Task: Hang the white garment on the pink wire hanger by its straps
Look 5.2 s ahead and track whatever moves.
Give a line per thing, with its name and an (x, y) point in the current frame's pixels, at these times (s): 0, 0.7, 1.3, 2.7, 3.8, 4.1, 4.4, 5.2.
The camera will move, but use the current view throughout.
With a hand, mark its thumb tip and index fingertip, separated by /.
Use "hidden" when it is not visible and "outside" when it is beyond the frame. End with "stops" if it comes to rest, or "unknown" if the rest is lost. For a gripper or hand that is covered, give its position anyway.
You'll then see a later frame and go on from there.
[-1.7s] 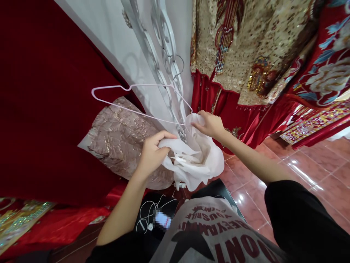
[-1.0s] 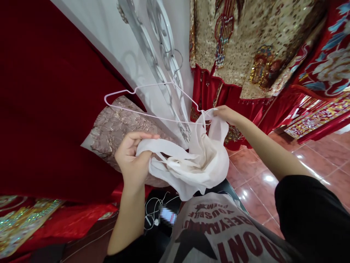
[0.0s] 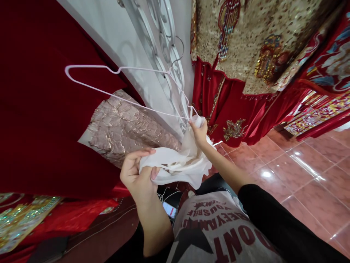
white strappy garment: (183, 161) (183, 163) (186, 163) (191, 166) (193, 161) (194, 159) (196, 155) (192, 161)
pink wire hanger: (148, 88) (148, 88) (152, 89) (161, 93) (159, 92) (165, 94) (185, 94) (185, 94)
left hand: (155, 164)/(149, 158) (152, 170)/(143, 166) (153, 167)/(145, 164) (152, 169)/(142, 164) (153, 162)/(145, 157) (151, 162)/(140, 160) (151, 162)/(142, 159) (146, 150)/(141, 153)
right hand: (191, 119)/(198, 120) (193, 112)/(194, 111) (196, 110)/(192, 109) (199, 116)/(196, 115) (207, 112)/(198, 114) (210, 106)/(203, 99) (223, 100)/(221, 92) (232, 135)/(235, 136)

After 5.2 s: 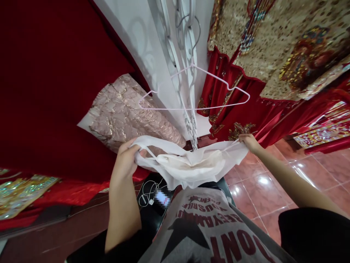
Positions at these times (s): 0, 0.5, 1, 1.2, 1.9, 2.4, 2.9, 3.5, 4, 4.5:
white strappy garment: (191, 161) (192, 164) (192, 178) (183, 166) (176, 138) (191, 143) (199, 143) (203, 144) (203, 146) (203, 143)
pink wire hanger: (194, 89) (194, 89) (194, 89) (194, 89) (197, 90) (205, 94) (201, 91) (209, 88) (205, 90) (203, 91)
left hand: (145, 144)/(140, 146) (155, 146)/(146, 147) (178, 139)/(165, 133) (147, 128)/(135, 123) (127, 76)/(124, 63) (166, 94)/(167, 97) (166, 93)/(168, 95) (169, 102)/(165, 106) (172, 102)/(163, 99) (169, 103)/(162, 96)
right hand: (238, 140)/(241, 141) (220, 140)/(221, 141) (177, 154)/(182, 153) (182, 138)/(182, 132) (192, 112)/(197, 118) (209, 137)/(201, 117) (241, 144)/(245, 143) (239, 134)/(238, 126) (249, 150)/(238, 134) (256, 124)/(254, 127)

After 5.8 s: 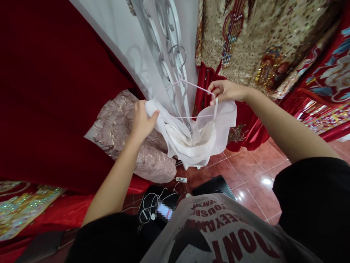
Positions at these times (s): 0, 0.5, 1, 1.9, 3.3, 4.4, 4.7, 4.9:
white strappy garment: (192, 139) (195, 138) (196, 138) (196, 139) (185, 145) (199, 143) (197, 146) (194, 146)
left hand: (156, 113)/(150, 104) (156, 114)/(150, 103) (156, 114)/(150, 105) (161, 117)/(154, 107) (128, 122)/(128, 117) (166, 122)/(165, 124) (165, 126)/(160, 126) (164, 127)/(162, 125)
right hand: (208, 106)/(211, 94) (237, 123)/(234, 117) unknown

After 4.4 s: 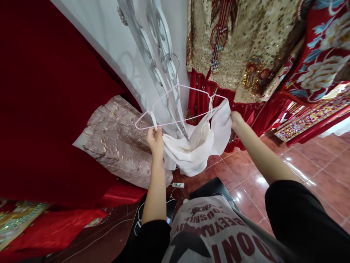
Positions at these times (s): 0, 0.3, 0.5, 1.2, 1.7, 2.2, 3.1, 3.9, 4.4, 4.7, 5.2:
white strappy garment: (194, 146) (192, 148) (190, 149) (188, 151) (178, 162) (187, 155) (195, 146) (182, 158) (173, 156) (174, 154) (181, 154)
pink wire hanger: (180, 104) (180, 104) (180, 104) (182, 103) (175, 106) (173, 107) (172, 106) (179, 106) stops
left hand: (160, 126)/(159, 129) (159, 130)/(155, 130) (158, 131)/(156, 130) (151, 117)/(150, 119) (133, 146)/(133, 141) (150, 114)/(156, 130) (153, 115)/(154, 129) (138, 143)/(136, 138) (148, 121)/(143, 113) (140, 127)/(136, 119) (157, 117)/(157, 118)

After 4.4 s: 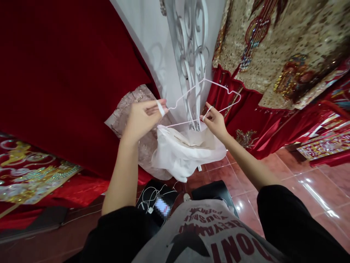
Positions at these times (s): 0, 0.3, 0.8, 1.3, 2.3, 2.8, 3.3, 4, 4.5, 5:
white strappy garment: (186, 150) (187, 148) (193, 150) (213, 145) (199, 142) (194, 141) (188, 141) (172, 141) (199, 144) (202, 142)
left hand: (170, 112)/(166, 104) (162, 116)/(158, 108) (177, 109)/(177, 110) (175, 102)/(170, 108) unknown
right hand: (200, 116)/(204, 102) (200, 116)/(204, 104) (196, 117)/(199, 109) (243, 106)/(248, 93) (231, 117)/(225, 113) (229, 142)/(231, 138) (231, 141)/(230, 140) (186, 117)/(187, 121) (212, 113)/(208, 111) (224, 139)/(219, 142)

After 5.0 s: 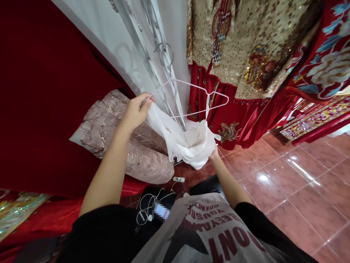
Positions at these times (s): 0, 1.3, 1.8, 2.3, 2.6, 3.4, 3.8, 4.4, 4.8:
white strappy garment: (187, 142) (186, 141) (187, 138) (201, 139) (200, 138) (185, 136) (185, 140) (186, 143) (185, 144)
left hand: (152, 105)/(154, 105) (223, 139)/(225, 130) (239, 123)/(239, 125) (203, 95)/(209, 86) (203, 97)/(208, 85) (164, 134)/(159, 134) (174, 131)/(170, 128) (167, 129)/(165, 128) (171, 127)/(168, 127)
right hand: (209, 135)/(205, 139) (221, 135)/(226, 123) (247, 128)/(236, 122) (243, 97)/(242, 93) (217, 93)/(221, 92) (185, 118)/(180, 118) (179, 120)/(174, 123) stops

